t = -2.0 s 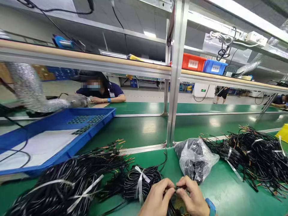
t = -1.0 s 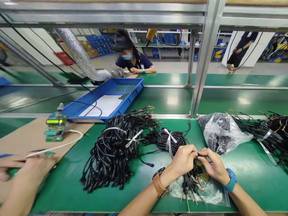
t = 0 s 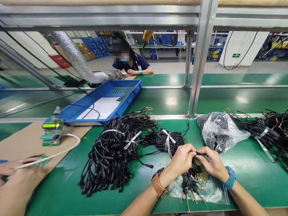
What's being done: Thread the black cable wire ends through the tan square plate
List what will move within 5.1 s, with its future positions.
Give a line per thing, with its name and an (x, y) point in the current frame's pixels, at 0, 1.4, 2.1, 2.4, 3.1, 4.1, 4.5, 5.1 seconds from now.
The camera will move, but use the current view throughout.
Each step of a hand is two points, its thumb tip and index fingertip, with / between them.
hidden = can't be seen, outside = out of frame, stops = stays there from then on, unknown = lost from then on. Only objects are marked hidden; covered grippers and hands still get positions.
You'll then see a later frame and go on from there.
left hand: (193, 153)/(195, 157) (197, 140)/(198, 140) (195, 156)/(194, 160) (195, 156)/(193, 160) (194, 156)/(194, 158) (194, 158)/(193, 162) (198, 155)/(195, 157) (197, 149)/(196, 153)
right hand: (199, 156)/(198, 156) (215, 139)/(216, 140) (206, 151)/(204, 151) (202, 157)/(203, 160) (208, 148)/(206, 154) (206, 147)/(204, 144) (208, 145)/(205, 142) (210, 146)/(207, 145)

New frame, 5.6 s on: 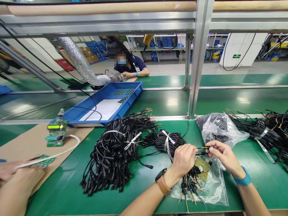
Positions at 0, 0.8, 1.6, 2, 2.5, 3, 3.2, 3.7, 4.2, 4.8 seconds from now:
black cable end with connector: (200, 148) (199, 152) (198, 152) (197, 154) (197, 151) (196, 154) stops
left hand: (195, 149)/(195, 153) (196, 153)/(196, 156) (194, 153)/(195, 157) (194, 153)/(195, 159) (194, 152)/(196, 154) (192, 154)/(193, 159) (192, 154)/(194, 159) (194, 153)/(197, 156) (193, 155)/(194, 160) (195, 154)/(196, 157)
right hand: (209, 148)/(206, 146) (202, 154)/(199, 153) (200, 155)/(200, 155) (200, 156)/(198, 156) (199, 155)/(198, 153) (198, 157)/(198, 158) stops

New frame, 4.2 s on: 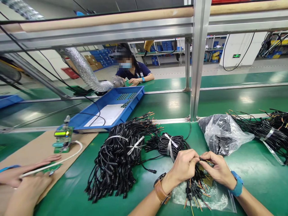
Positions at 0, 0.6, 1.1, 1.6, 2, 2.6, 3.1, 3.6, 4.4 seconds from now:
left hand: (197, 158)/(198, 164) (199, 157)/(200, 160) (197, 158)/(197, 163) (195, 167)/(192, 174) (198, 138)/(195, 137) (201, 134)/(198, 131) (201, 158)/(203, 159) (199, 163)/(199, 166) (199, 160)/(198, 165)
right hand: (202, 162)/(201, 163) (203, 161)/(202, 161) (202, 162)/(203, 162) (224, 143)/(218, 145) (215, 144)/(214, 143) (218, 144)/(216, 144) (218, 141)/(218, 142) (217, 147)/(214, 145) (206, 157)/(207, 164)

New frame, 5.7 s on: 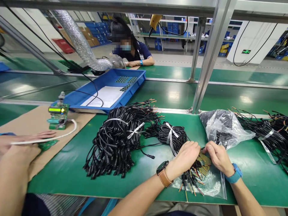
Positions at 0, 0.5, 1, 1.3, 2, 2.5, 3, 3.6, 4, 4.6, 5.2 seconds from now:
left hand: (196, 152)/(197, 155) (196, 152)/(197, 156) (195, 153)/(196, 157) (201, 154)/(203, 152) (200, 148)/(201, 150) (200, 148)/(200, 150) (197, 147)/(198, 150) (198, 146)/(200, 147) (196, 147)/(198, 151) stops
right hand: (207, 146)/(205, 153) (209, 144)/(207, 144) (210, 144)/(208, 143) (213, 142)/(213, 138) (206, 148)/(204, 146) (204, 149)/(203, 146) (203, 149)/(201, 147) (203, 148)/(200, 146) (202, 150)/(200, 150) stops

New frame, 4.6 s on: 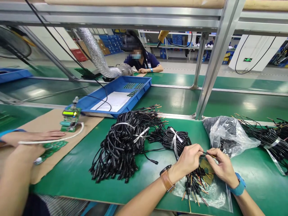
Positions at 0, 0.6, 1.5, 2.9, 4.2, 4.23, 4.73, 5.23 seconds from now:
left hand: (200, 152)/(202, 157) (199, 153)/(202, 158) (200, 152)/(202, 156) (197, 153)/(201, 157) (199, 161)/(199, 164) (200, 160)/(200, 163) (188, 145)/(181, 134) (186, 142)/(180, 135)
right hand: (207, 156)/(206, 156) (206, 157)/(206, 158) (205, 157)/(203, 154) (204, 157)/(202, 156) (221, 146)/(219, 146) (220, 146)/(219, 146) (219, 145)/(218, 144) (217, 144)/(217, 146)

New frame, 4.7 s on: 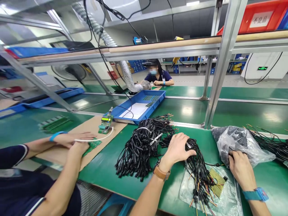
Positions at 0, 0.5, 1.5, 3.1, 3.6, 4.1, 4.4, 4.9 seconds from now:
small tied bundle of black cables: (189, 150) (188, 150) (189, 131) (189, 131) (189, 131) (188, 130) (191, 132) (190, 132)
left hand: (197, 152)/(190, 140) (195, 148)/(189, 142) (187, 133)/(183, 126) (188, 134)/(188, 138) (189, 134)/(188, 138) (187, 132)/(187, 136) (187, 133)/(188, 137) (195, 141)/(195, 144)

